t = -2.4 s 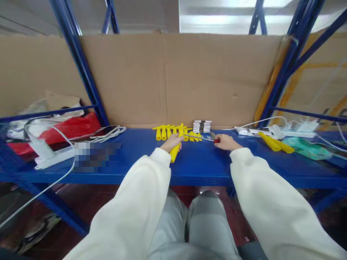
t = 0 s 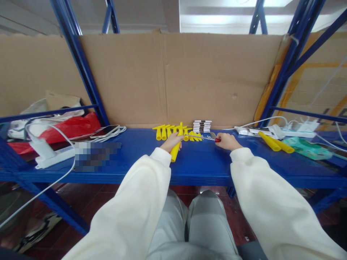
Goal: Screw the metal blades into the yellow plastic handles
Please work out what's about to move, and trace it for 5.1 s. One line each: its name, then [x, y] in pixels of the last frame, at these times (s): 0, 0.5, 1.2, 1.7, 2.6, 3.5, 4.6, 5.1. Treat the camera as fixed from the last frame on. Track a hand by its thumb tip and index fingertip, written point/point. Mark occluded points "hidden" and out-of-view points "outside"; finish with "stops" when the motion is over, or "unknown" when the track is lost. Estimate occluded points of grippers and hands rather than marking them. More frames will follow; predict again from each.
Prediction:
red-handled screwdriver: [211, 139] [210, 140] [210, 145] stops
left hand: [183, 139]/[184, 138] [181, 136]/[181, 136] [179, 135]/[179, 135] [179, 135]/[178, 134] [181, 136]/[180, 135] [181, 134]/[180, 134] [178, 133]/[176, 132] [178, 133]/[176, 132]
right hand: [217, 143]/[216, 142] [215, 144]/[213, 144] [215, 148]/[214, 147] [215, 150]/[213, 148] [182, 144]/[186, 144] [179, 145]/[178, 144] stops

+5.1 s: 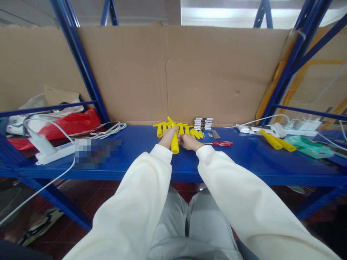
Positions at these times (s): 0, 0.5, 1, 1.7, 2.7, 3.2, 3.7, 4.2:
yellow plastic scraper handle: [175, 138] [175, 138] [175, 138] [179, 140] [199, 139] [178, 133] [176, 140] [174, 138]
left hand: [178, 130]/[177, 130] [178, 131]/[177, 130] [179, 131]/[179, 130] [185, 133]/[185, 132] [205, 132]/[206, 131] [185, 126]/[185, 121] [183, 134]/[182, 123] [180, 132]/[178, 122]
right hand: [179, 142]/[178, 142] [183, 141]/[180, 140] [211, 134]/[211, 131] [214, 132]/[214, 130] [213, 134]/[210, 132] [208, 136]/[202, 138] [207, 137]/[200, 137] [209, 137]/[208, 139]

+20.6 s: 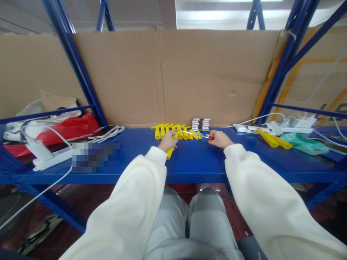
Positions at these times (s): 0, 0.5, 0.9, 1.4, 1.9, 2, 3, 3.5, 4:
red-handled screwdriver: [206, 137] [206, 137] [206, 136] [206, 137] [207, 139] [206, 140] [205, 144] stops
right hand: [210, 141]/[210, 139] [210, 141]/[209, 140] [209, 140]/[209, 140] [210, 140]/[211, 139] [210, 143]/[209, 141] [210, 144]/[209, 142] [204, 146]/[204, 144] [190, 134]/[188, 133] [183, 127]/[182, 129]

